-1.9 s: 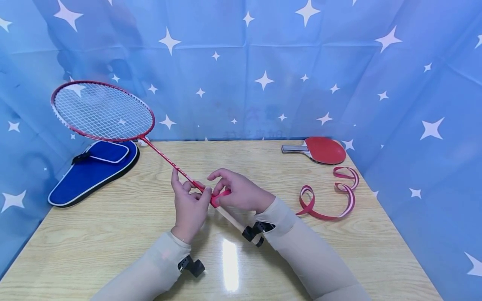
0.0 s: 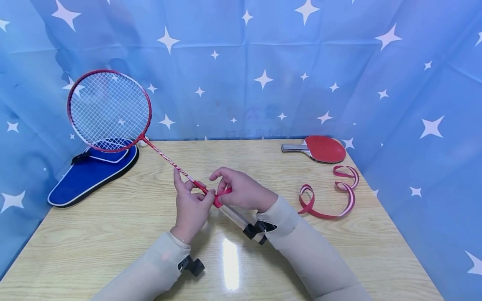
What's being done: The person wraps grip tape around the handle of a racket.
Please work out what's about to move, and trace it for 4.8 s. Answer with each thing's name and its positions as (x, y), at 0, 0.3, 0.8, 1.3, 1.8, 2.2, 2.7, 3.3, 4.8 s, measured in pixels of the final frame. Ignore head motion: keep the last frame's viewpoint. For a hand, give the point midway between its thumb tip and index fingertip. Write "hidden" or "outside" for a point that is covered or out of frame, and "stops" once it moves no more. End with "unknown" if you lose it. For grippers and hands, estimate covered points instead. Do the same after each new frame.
red badminton racket: (154, 147) (154, 147) (155, 145) (158, 142) (160, 141) (160, 140) (161, 139) (166, 140) (166, 138)

